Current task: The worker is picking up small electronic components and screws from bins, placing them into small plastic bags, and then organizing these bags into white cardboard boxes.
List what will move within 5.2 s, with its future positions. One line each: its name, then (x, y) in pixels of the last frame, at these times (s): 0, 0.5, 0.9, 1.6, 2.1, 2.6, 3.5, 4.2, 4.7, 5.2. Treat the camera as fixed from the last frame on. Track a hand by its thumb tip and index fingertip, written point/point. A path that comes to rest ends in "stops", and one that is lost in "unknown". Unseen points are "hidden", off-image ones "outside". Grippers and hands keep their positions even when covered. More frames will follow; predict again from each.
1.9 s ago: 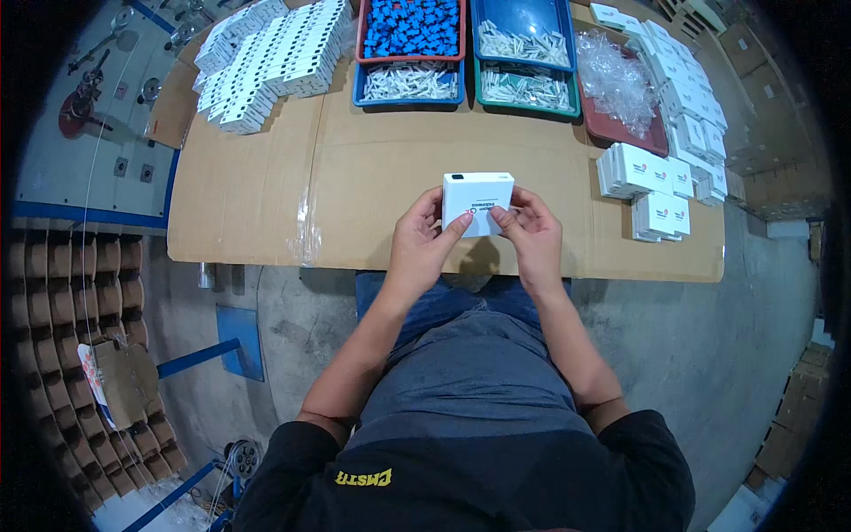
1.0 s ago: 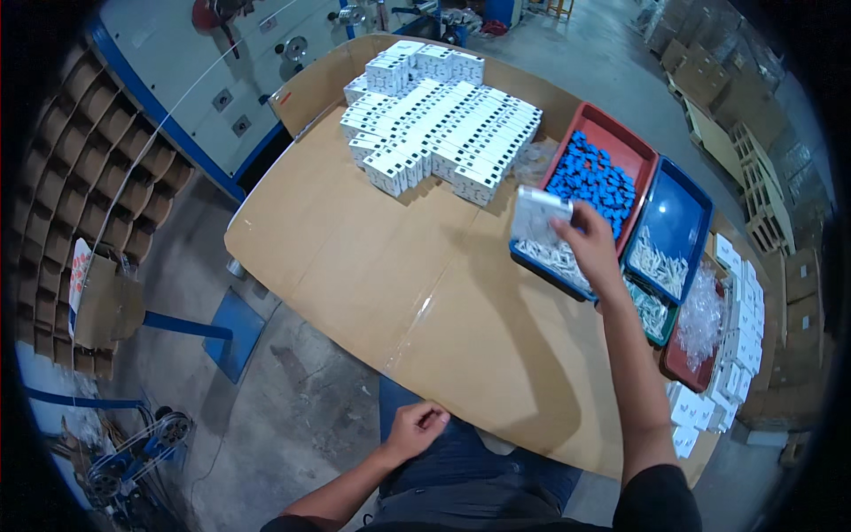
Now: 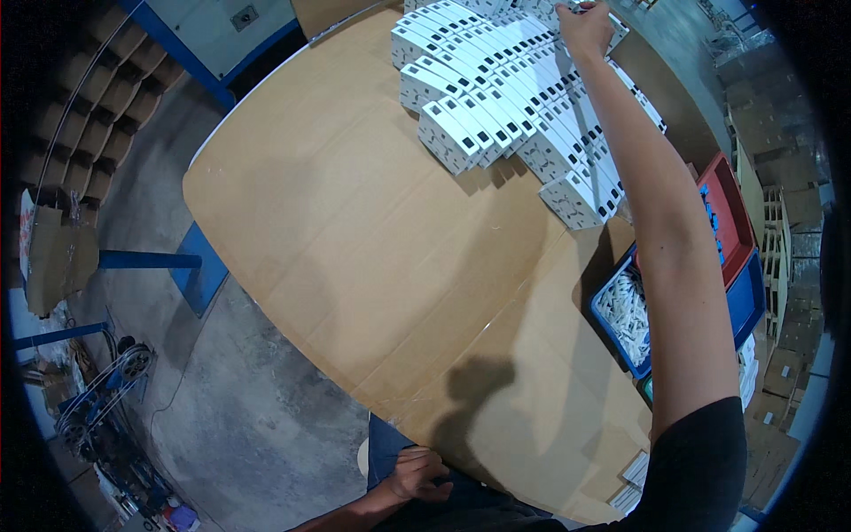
right hand: (562, 9)/(582, 9) (586, 106)/(600, 108) (557, 440)/(559, 436) (554, 445)/(553, 442) (563, 447)/(562, 445) (566, 447)/(564, 443) (564, 447)/(561, 444) (566, 448)/(564, 445) (564, 444)/(562, 440) (600, 470)/(599, 465)

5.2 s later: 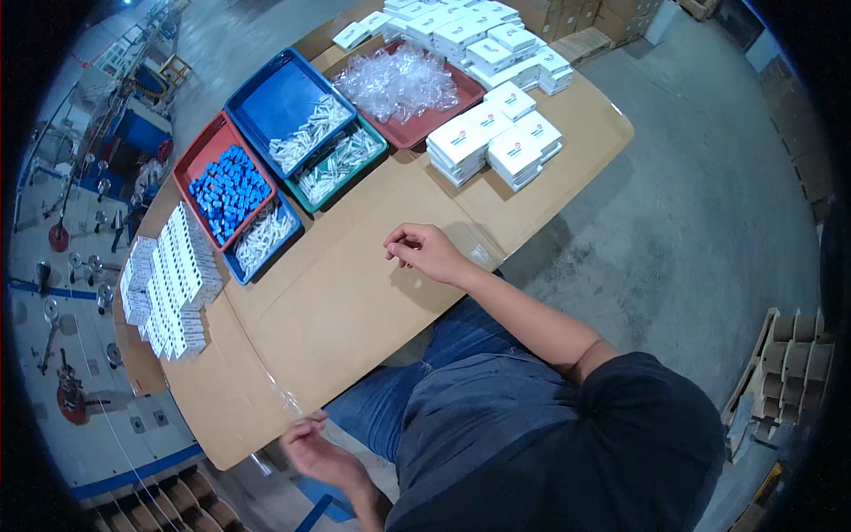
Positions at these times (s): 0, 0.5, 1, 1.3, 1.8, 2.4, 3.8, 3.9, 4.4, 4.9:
small white box: (455, 141) (458, 139) (466, 122) (479, 125) (472, 125) (474, 145) (420, 195) (416, 203) (380, 239) (367, 318)
left hand: (300, 440)/(311, 432) (354, 429)/(361, 433) (386, 435)/(383, 441) (394, 434)/(376, 431) outside outside (400, 332)/(416, 346) (399, 330)/(415, 341) (372, 318)/(391, 312) (411, 347)/(347, 284)
right hand: (392, 248)/(390, 248) (453, 160)/(470, 137) (466, 133)/(484, 123) (480, 136)/(496, 122) (475, 139)/(489, 123) (470, 160)/(490, 126) (445, 166)/(421, 180) (442, 170)/(414, 192) (407, 256)/(389, 204) (403, 327)/(381, 314)

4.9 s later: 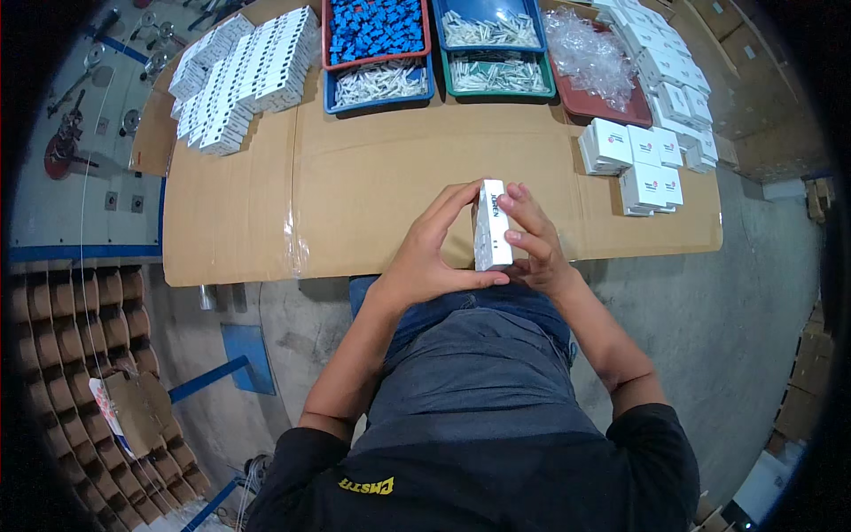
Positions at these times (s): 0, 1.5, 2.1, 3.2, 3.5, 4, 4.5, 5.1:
small white box: (492, 225) (457, 215) (459, 217) (449, 213) (455, 216) (462, 220) (452, 212) (451, 215)
left hand: (498, 279)/(484, 181) (448, 204)/(475, 207) (452, 205)/(475, 207) (439, 204)/(443, 193) (455, 211)/(435, 184) (436, 198)/(480, 203) (438, 203)/(472, 206) (441, 209)/(473, 211)
right hand: (489, 255)/(503, 231) (459, 251)/(460, 185) (471, 250)/(464, 188) (497, 196)/(475, 168) (470, 206)/(454, 178) (456, 237)/(448, 189) stops

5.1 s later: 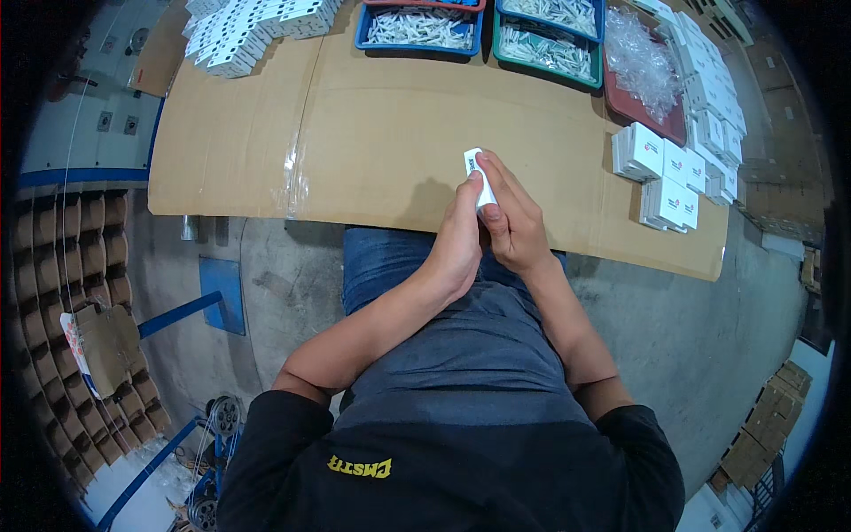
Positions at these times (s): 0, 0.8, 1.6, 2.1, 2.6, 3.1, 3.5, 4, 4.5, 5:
small white box: (480, 180) (489, 187) (467, 184) (467, 186) (470, 186) (466, 178) (468, 182) (471, 171) (459, 177) (459, 182)
left hand: (470, 171)/(500, 180) (467, 164)/(495, 170) (445, 163)/(481, 176) (446, 165)/(476, 172) (442, 153)/(482, 169) (436, 155)/(467, 164) (449, 160)/(460, 157) (458, 170)/(459, 143) (442, 164)/(469, 163) (444, 169)/(466, 168)
right hand: (481, 203)/(483, 159) (510, 181)/(496, 146) (480, 220)/(473, 157) (497, 208)/(474, 160) (519, 188)/(495, 146) (482, 210)/(484, 161) (482, 211)/(479, 161) (475, 210)/(481, 152) (465, 208)/(471, 162) (475, 207)/(471, 168)

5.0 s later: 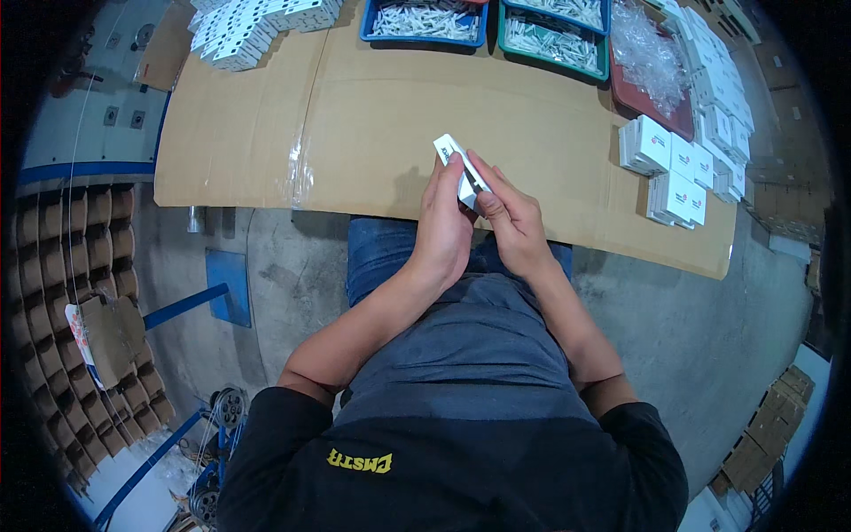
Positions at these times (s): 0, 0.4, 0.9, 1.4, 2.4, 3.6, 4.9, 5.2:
small white box: (463, 172) (468, 169) (477, 172) (489, 180) (469, 169) (515, 226) (506, 159) (504, 161)
left hand: (447, 158)/(470, 157) (455, 158)/(472, 162) (474, 169)/(484, 170) (494, 214)/(470, 131) (456, 157)/(489, 165) (508, 260)/(514, 180) (493, 147)/(521, 161) (488, 154)/(515, 164)
right hand: (478, 196)/(474, 158) (491, 192)/(477, 154) (511, 192)/(485, 152) (509, 181)/(499, 156) (487, 199)/(485, 160) (518, 224)/(514, 169) (507, 198)/(519, 129) (518, 200)/(516, 134)

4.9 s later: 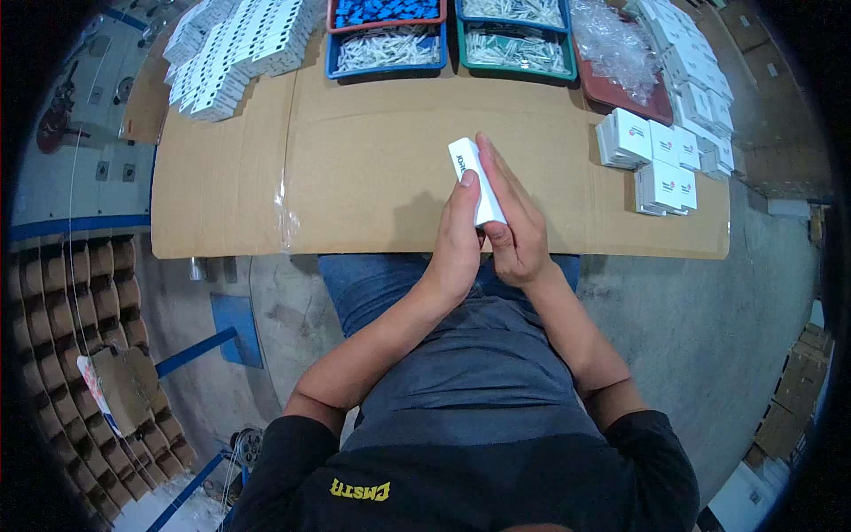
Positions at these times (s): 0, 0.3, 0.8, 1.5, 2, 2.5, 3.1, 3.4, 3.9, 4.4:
small white box: (476, 182) (474, 185) (463, 186) (468, 190) (460, 195) (455, 196) (457, 194) (461, 195) (464, 178) (446, 189)
left hand: (461, 173)/(495, 180) (458, 180)/(490, 184) (450, 182)/(480, 182) (472, 184)/(462, 159) (432, 169)/(475, 171) (437, 177)/(471, 179) (437, 178)/(467, 183) (439, 173)/(468, 178) (484, 215)/(439, 146) (416, 176)/(453, 168)
right hand: (479, 223)/(484, 151) (489, 224)/(481, 156) (487, 218)/(471, 161) (502, 220)/(486, 150) (457, 237)/(463, 157) (467, 235)/(463, 164) (486, 220)/(460, 163) (526, 184)/(480, 153) (480, 204)/(471, 161) (450, 231)/(450, 174)

